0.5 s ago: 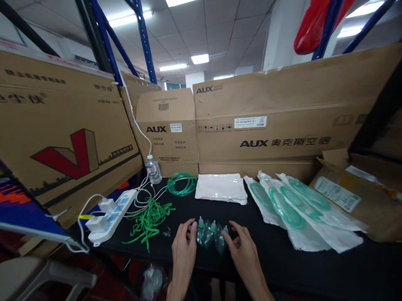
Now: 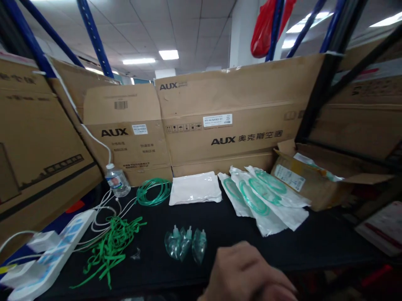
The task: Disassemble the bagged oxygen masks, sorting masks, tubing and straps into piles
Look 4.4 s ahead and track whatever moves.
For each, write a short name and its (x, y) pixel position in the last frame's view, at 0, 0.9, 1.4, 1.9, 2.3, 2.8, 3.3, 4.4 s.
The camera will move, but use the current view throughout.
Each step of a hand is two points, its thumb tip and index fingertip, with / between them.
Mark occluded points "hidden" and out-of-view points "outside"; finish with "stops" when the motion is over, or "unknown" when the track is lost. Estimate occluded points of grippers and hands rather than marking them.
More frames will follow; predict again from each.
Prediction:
white and clear plastic bag: (276, 187) (273, 183) (270, 166) (235, 186) (248, 202) (247, 199) (213, 208) (192, 187)
coiled green tubing: (271, 181) hidden hidden (232, 176) (253, 193) (250, 199) (215, 204) (143, 207)
clear green oxygen mask: hidden hidden hidden (228, 164) (250, 184) (247, 192) (212, 201) (151, 204)
left hand: (272, 287)/(277, 291) (263, 203)/(236, 192) (261, 190)/(241, 179) (228, 192)/(227, 180) (197, 197)/(202, 198) (213, 220)/(217, 217) (187, 205)/(196, 207) (119, 212)/(128, 212)

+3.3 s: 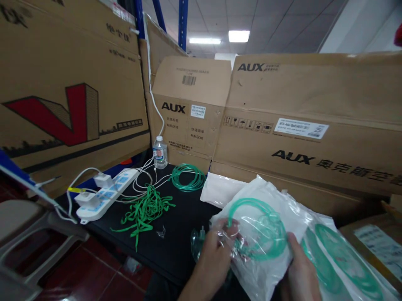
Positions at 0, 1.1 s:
white and clear plastic bag: (261, 238) (232, 193)
coiled green tubing: (256, 228) (186, 197)
clear green oxygen mask: (264, 230) (195, 198)
left hand: (238, 223)/(239, 225) (167, 194)/(170, 193)
right hand: (286, 230)/(277, 231) (232, 202)/(228, 208)

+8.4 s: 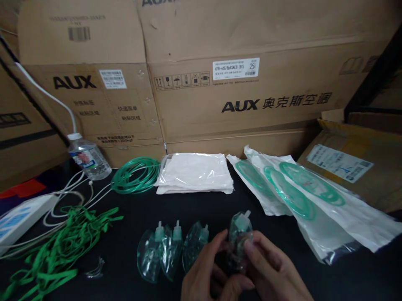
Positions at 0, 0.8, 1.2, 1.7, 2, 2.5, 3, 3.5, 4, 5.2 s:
clear green oxygen mask: (239, 238) (237, 249) (233, 248) (236, 245) (245, 243) (248, 246) (251, 251) (247, 247) (246, 245) (244, 250)
right hand: (246, 244)/(239, 249) (246, 249)/(235, 247) (245, 246)/(240, 256) (245, 254)/(238, 265) (242, 263)/(232, 257) (238, 265)/(231, 270) (238, 269)/(233, 271) (231, 268)/(226, 253) (234, 259)/(230, 262) (248, 271)/(256, 260)

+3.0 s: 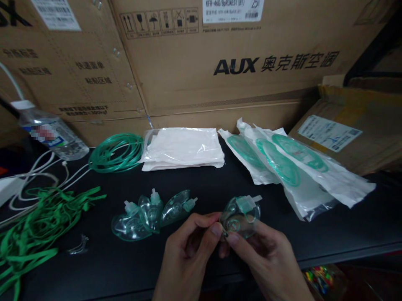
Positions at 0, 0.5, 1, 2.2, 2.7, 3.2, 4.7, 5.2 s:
clear green oxygen mask: (240, 217) (236, 214) (236, 213) (233, 217) (235, 226) (241, 219) (249, 234) (252, 236)
small metal nose clip: hidden (217, 220) (220, 224) (216, 227) (220, 228) (221, 229) (232, 247) (233, 249)
left hand: (225, 222)/(225, 234) (225, 222)/(217, 212) (219, 218)/(220, 214) (215, 219)/(215, 215) (232, 233)/(225, 219) unknown
right hand: (226, 234)/(222, 236) (219, 234)/(215, 221) (223, 226)/(219, 229) (236, 235)/(245, 225) (231, 239)/(238, 210) (244, 228)/(243, 228) (232, 249)/(229, 255) (234, 248)/(234, 259)

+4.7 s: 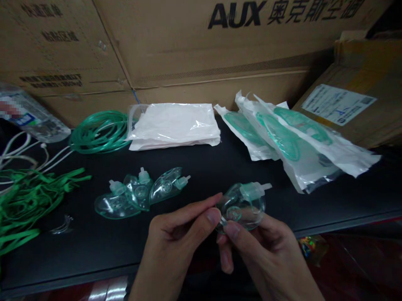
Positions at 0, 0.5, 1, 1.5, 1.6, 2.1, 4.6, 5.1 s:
clear green oxygen mask: (242, 207) (246, 208) (250, 213) (245, 207) (245, 206) (255, 222) hidden hidden
small metal nose clip: (222, 221) (224, 223) (226, 226) (222, 216) (221, 215) (227, 217) (80, 261) (63, 252)
left hand: (220, 209)/(221, 197) (220, 213)/(222, 199) (223, 217)/(226, 204) (230, 224)/(229, 201) (231, 227)/(228, 203) (229, 230)/(232, 209) (85, 272)/(73, 258) (66, 257)/(35, 232)
right hand: (222, 222)/(219, 228) (224, 222)/(224, 232) (226, 223)/(225, 239) (224, 215)/(224, 228) (233, 223)/(230, 227) (256, 228)/(246, 213) unknown

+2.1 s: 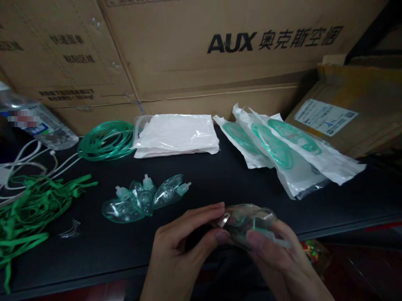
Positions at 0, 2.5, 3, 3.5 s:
clear green oxygen mask: (248, 225) hidden hidden (219, 214)
small metal nose clip: (224, 221) (88, 263) (73, 254) hidden
left hand: (226, 232)/(228, 213) (92, 274)/(82, 259) (75, 258)/(49, 234) (88, 237)/(81, 215)

